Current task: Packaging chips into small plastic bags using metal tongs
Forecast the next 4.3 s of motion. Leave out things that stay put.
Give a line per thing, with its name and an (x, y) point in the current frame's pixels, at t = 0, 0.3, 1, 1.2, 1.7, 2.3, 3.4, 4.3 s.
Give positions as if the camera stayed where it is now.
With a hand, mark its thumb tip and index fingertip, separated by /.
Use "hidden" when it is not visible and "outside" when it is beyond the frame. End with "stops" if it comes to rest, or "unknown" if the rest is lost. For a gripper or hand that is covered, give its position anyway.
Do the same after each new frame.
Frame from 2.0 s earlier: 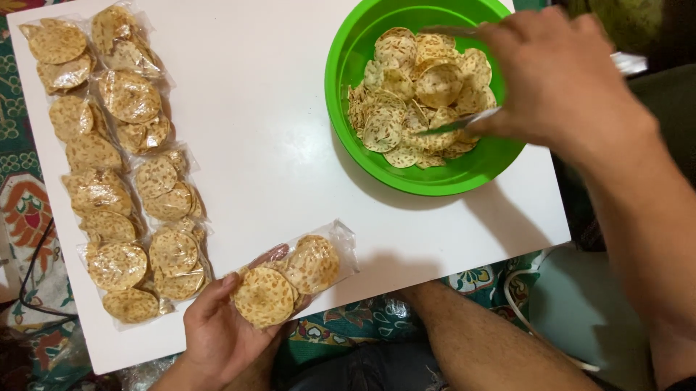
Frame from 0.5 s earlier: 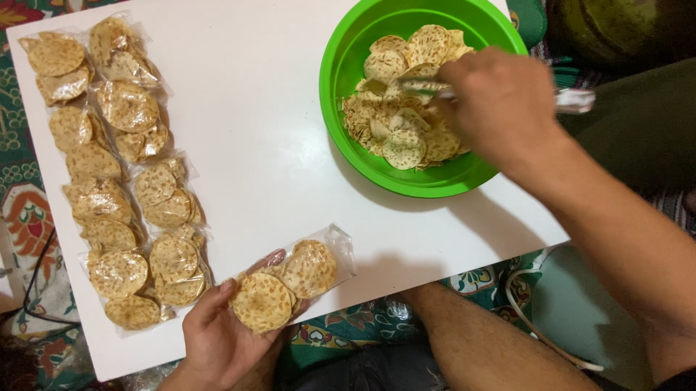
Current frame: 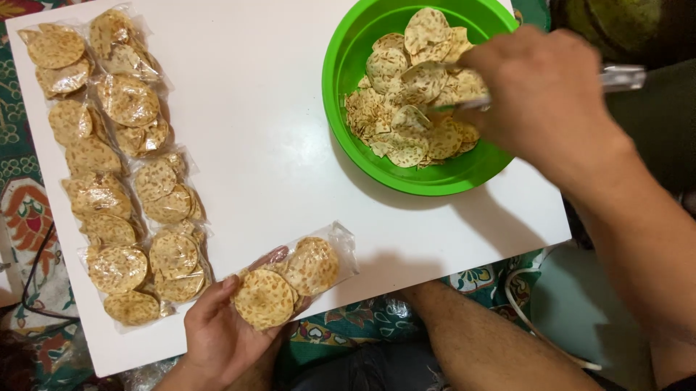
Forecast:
metal tongs: (489, 96) (440, 112) (448, 88) (455, 91) (425, 162) (423, 153) (490, 80) (500, 88)
clear plastic bag of chips: (290, 280) (291, 281) (294, 265) (284, 230) (296, 209) (307, 199) (407, 129) (415, 116)
small bunch of chip pieces: hidden hidden (384, 82) (402, 75) (363, 153) (361, 145) (432, 66) (442, 73)
left hand: (232, 282)/(284, 254) (234, 283)/(284, 254) (233, 268)/(287, 239) (219, 235)/(272, 205) (234, 211)/(286, 182) (252, 204)/(294, 170) (434, 99)/(433, 84) (431, 88)/(435, 58)
right hand: (455, 118)/(462, 64) (420, 139)/(421, 87) (429, 109)/(439, 74) (454, 110)/(456, 80) (436, 179)/(426, 151) (435, 174)/(422, 140) (507, 103)/(501, 72) (509, 106)/(507, 72)

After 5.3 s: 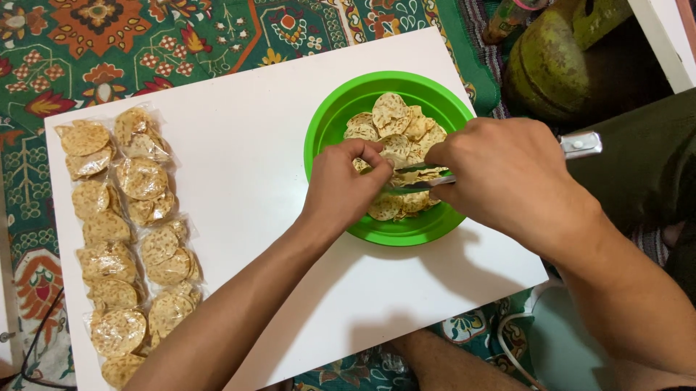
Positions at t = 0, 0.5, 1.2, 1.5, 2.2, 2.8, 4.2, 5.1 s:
metal tongs: (446, 174) (468, 125) (414, 133) (413, 132) (438, 117) (458, 193) (437, 126) (369, 173)
clear plastic bag of chips: (383, 187) (368, 165) (344, 164) (348, 188) (336, 209) (275, 283) (292, 299) (283, 265)
left hand: (384, 166)/(383, 174) (353, 134)/(348, 149) (324, 125)/(327, 141) (331, 166)/(322, 168) (352, 231)/(359, 199) (292, 323)/(295, 267) (302, 330)/(310, 286) (294, 293)/(296, 248)
right hand: (438, 191)/(449, 174) (453, 157)/(473, 99) (361, 199)/(399, 147) (367, 190)/(386, 158) (413, 150)/(439, 86) (449, 217)/(447, 192) (428, 138)/(423, 126) (383, 188)/(362, 175)

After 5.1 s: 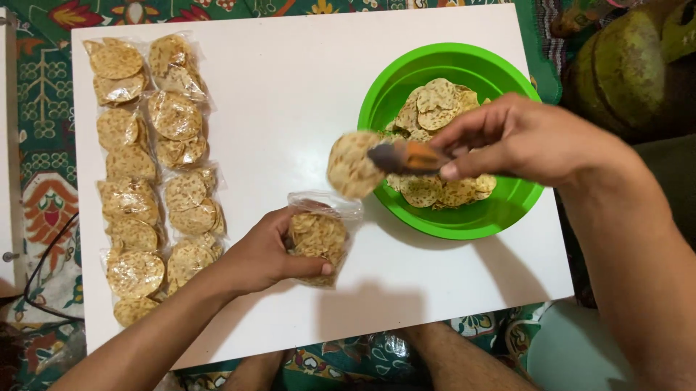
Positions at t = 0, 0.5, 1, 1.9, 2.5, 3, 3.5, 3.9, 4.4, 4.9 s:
metal tongs: (435, 159) (419, 180) (411, 202) (407, 205) (400, 218) (381, 234) (384, 231) (399, 227) (466, 148) (485, 153)
clear plastic bag of chips: (320, 239) (325, 235) (328, 237) (325, 232) (322, 236) (311, 246) (317, 246) (315, 243) (318, 270) (352, 314)
round speckled chip: (356, 164) (343, 188) (336, 218) (325, 228) (320, 233) (309, 244) (317, 242) hidden hidden hidden
left hand: (330, 271)/(333, 224) (336, 269)/(340, 219) (338, 268)/(346, 204) (346, 267)/(350, 215) (321, 264)/(331, 221) (319, 276)/(326, 227) (302, 254)/(304, 244) (297, 260)/(300, 257) (320, 301)/(313, 303) (353, 373)/(333, 366)
right hand: (449, 177)/(424, 159) (432, 197)/(413, 176) (428, 217)/(401, 198) (405, 226)/(389, 204) (391, 234)/(379, 215) (369, 248)/(356, 230) (371, 245)/(358, 226) (391, 249)/(370, 218) (442, 197)/(474, 110) (364, 345)/(351, 329)

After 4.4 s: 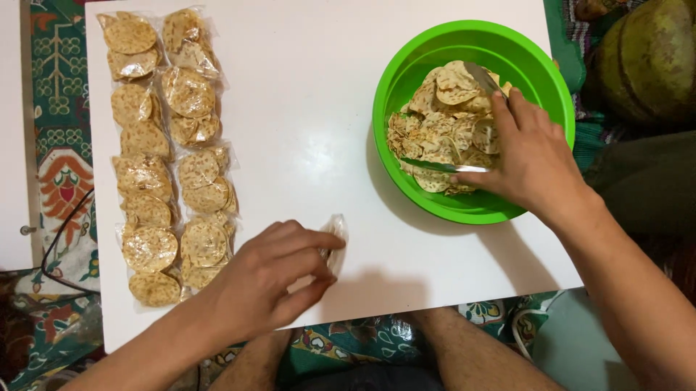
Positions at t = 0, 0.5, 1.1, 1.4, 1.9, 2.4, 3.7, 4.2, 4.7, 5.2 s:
metal tongs: (484, 130) (499, 134) stops
clear plastic bag of chips: (332, 248) (361, 291) (352, 313) (370, 309) (393, 294) (382, 246) (377, 272) (369, 271) (368, 272) (370, 252)
left hand: (333, 279)/(326, 280) (364, 350)/(345, 342) (375, 359)/(355, 365) (356, 326)/(355, 324) (401, 333)/(389, 325) (382, 246)/(383, 237) (355, 283)/(362, 273) (355, 265)/(350, 272) (381, 276)/(395, 257) (366, 258)/(365, 253)
right hand: (457, 181)/(494, 91) (375, 324)/(362, 308) (372, 309)/(389, 322) (383, 331)/(367, 314) (375, 327)/(371, 289) (372, 280)/(386, 220) (403, 289)/(404, 281) (389, 340)/(389, 247) (408, 283)/(405, 287) (393, 253)/(389, 250)

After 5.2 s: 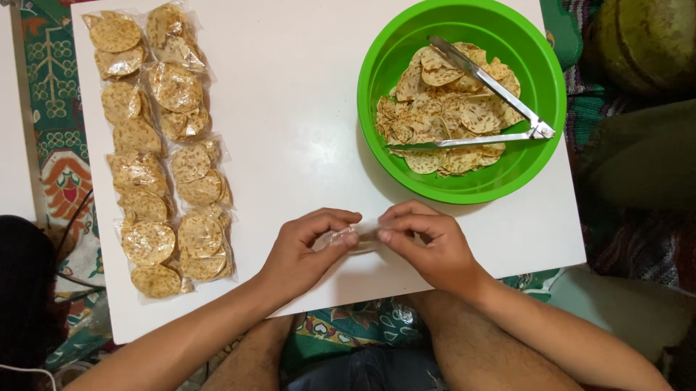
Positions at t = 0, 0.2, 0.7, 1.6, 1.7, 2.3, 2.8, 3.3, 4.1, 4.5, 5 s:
clear plastic bag of chips: (363, 237) (368, 233) (372, 239) (352, 220) (323, 191) (222, 68) stops
left hand: (356, 242)/(356, 237) (348, 221)/(339, 245) (365, 255)/(377, 228) (365, 253)/(367, 210) (338, 210)/(340, 173) (347, 190)/(364, 162) outside/(572, 383) outside unknown
right hand: (384, 236)/(380, 233) (390, 228)/(397, 245) (389, 225)/(398, 206) (392, 225)/(391, 229) (390, 229)/(389, 230) (361, 269)/(361, 257) (275, 256)/(298, 238) (298, 254)/(315, 232) (249, 140)/(248, 131) unknown

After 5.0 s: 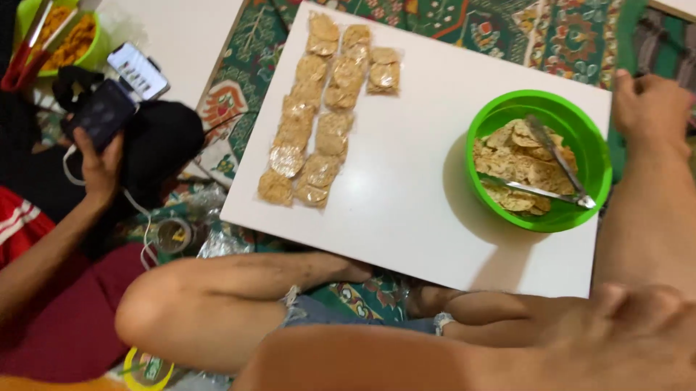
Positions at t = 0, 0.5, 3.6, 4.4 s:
left hand: (71, 133)/(93, 114) (65, 132)/(88, 112) (9, 116)/(32, 107) (23, 115)/(38, 98)
right hand: (626, 64)/(632, 84) (639, 85)/(639, 105) (589, 85)/(600, 114) (579, 98)/(599, 121)

